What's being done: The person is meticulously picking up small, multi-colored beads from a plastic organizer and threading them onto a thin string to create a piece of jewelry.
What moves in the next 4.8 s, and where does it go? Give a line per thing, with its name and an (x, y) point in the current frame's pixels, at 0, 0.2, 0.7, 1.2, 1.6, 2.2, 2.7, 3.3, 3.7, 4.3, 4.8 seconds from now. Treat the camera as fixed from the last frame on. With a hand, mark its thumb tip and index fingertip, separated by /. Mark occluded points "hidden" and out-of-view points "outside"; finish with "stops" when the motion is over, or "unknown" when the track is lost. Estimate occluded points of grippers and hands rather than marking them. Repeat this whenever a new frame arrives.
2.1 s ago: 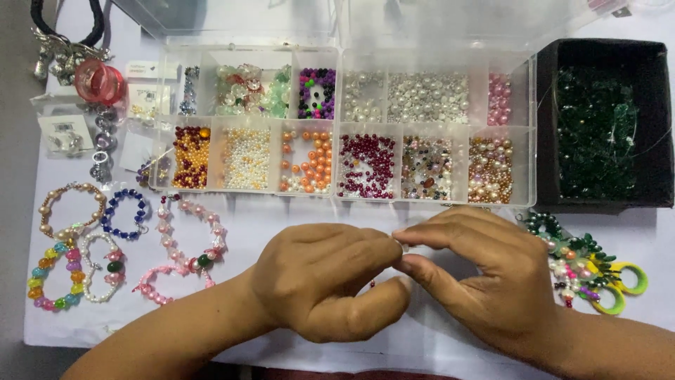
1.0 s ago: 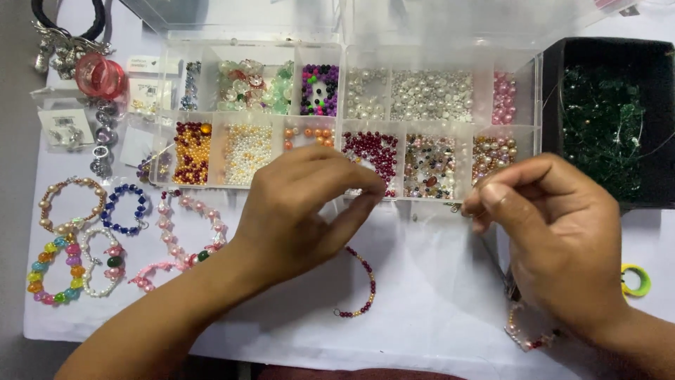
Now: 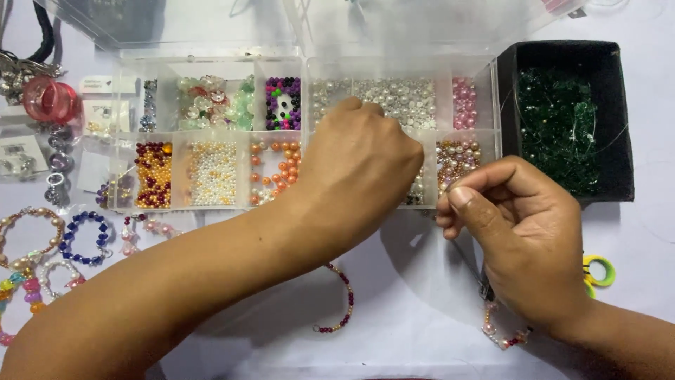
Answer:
thin clear string with maroon and gold beads: (349, 291) (349, 291) (350, 290) (344, 291) (345, 292) (346, 295) (346, 297) (347, 297) (348, 303) (347, 301) (347, 307)
tiny dark bead: hidden hidden hidden (374, 168) (382, 203) (382, 237) (386, 245) (389, 251) (393, 258) (388, 254) hidden
left hand: (380, 155)/(378, 179) (390, 156)/(388, 181) (387, 158)/(378, 171) (364, 173)/(363, 170) (374, 205)/(378, 202) (372, 240)/(374, 229) (376, 245)/(362, 217) (384, 252)/(365, 227) (389, 260)/(382, 242) (385, 258)/(382, 247) (366, 266)/(391, 255)
right hand: (456, 191)/(459, 196) (457, 190)/(458, 194) (459, 189)/(458, 195) (443, 197)/(444, 204) (438, 199)/(441, 203) (409, 245)/(411, 244) (409, 256)/(412, 260) (405, 260)/(414, 267) (401, 261)/(405, 265) (396, 253)/(394, 249) (395, 252)/(392, 248)

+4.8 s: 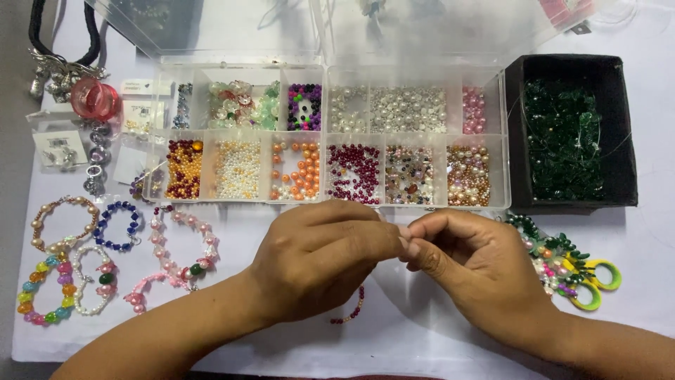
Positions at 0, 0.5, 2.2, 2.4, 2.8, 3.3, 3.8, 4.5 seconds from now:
thin clear string with maroon and gold beads: (361, 293) hidden hidden hidden hidden (361, 283) (355, 267) (358, 264)
left hand: (381, 249)/(404, 241) (397, 278)/(411, 269) (369, 273)/(393, 282) (343, 222)/(359, 225) (345, 258)/(367, 255) (356, 286)/(371, 266) (376, 187)/(385, 187) (387, 161)/(386, 177)

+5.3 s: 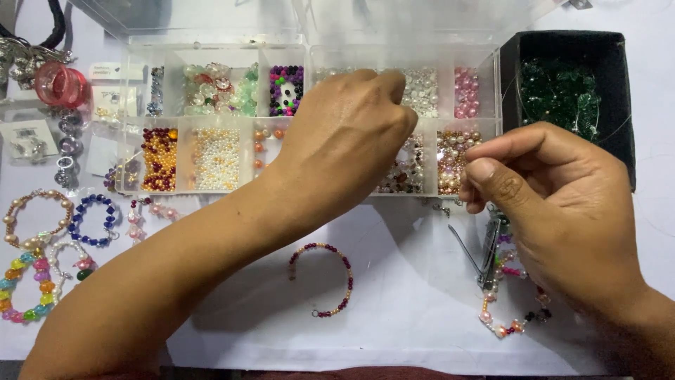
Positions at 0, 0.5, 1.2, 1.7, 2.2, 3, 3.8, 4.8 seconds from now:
small pale pink bead: hidden hidden hidden (413, 167) (374, 155) (379, 192) (383, 206) (384, 208)
left hand: (360, 136)/(363, 142) (394, 132)/(390, 148) (380, 130)/(386, 137) (405, 167)/(416, 152) (370, 166)/(375, 152) (374, 197)/(374, 175) (378, 211)/(376, 185) (378, 215)/(376, 185)
right hand: (470, 165)/(468, 155) (466, 168)/(464, 162) (468, 161)/(468, 161) (427, 189)/(425, 180) (440, 162)/(442, 155) (392, 220)/(390, 220) (388, 223)/(395, 233) (393, 221)/(400, 226)

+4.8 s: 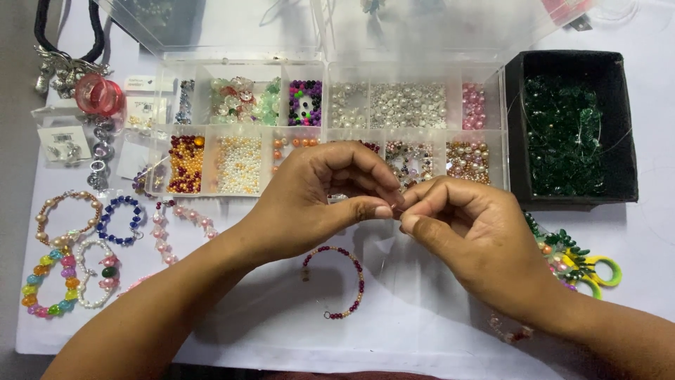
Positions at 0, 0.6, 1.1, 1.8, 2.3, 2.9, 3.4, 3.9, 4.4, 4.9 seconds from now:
thin clear string with maroon and gold beads: (356, 264) (354, 263) (344, 272) (347, 261) (348, 255) (354, 253) stops
small pale pink bead: (397, 212) (404, 218) (425, 220) (413, 255) hidden hidden hidden hidden hidden hidden
left hand: (394, 215)/(391, 187) (401, 223)/(403, 213) (400, 219)/(400, 219) (373, 166)/(375, 157) (339, 138)/(345, 141) (317, 145)/(313, 162) (329, 137)/(329, 157) (364, 144)/(366, 144) (365, 152)/(371, 153) (373, 155)/(365, 152)
right hand: (406, 223)/(412, 227) (408, 224)/(405, 211) (424, 226)/(418, 220) (440, 203)/(443, 206) (394, 281)/(402, 283) (388, 285)/(389, 281) (390, 280)/(389, 279) (401, 249)/(404, 250) (414, 212)/(413, 214) (417, 202)/(419, 207)

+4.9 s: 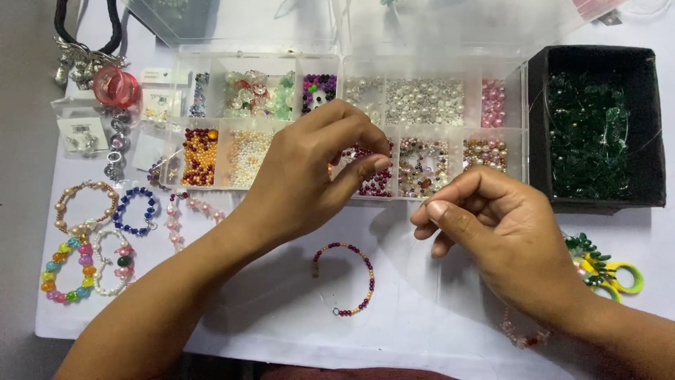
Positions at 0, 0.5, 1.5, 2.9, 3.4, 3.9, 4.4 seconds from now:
small white pearl bead: (390, 159) (389, 154) (396, 212) (398, 225) (404, 236) (397, 233) hidden
left hand: (386, 157)/(378, 153) (384, 157)/(379, 156) (395, 223)/(383, 200) (399, 235)/(394, 214) (400, 238)/(410, 224) (396, 235)/(408, 223) (410, 215)/(407, 220)
right hand: (431, 205)/(433, 211) (433, 206)/(435, 211) (423, 232)/(431, 240) (408, 243)/(415, 250) (405, 245)/(412, 252) (402, 246)/(405, 248) (455, 211)/(431, 207)

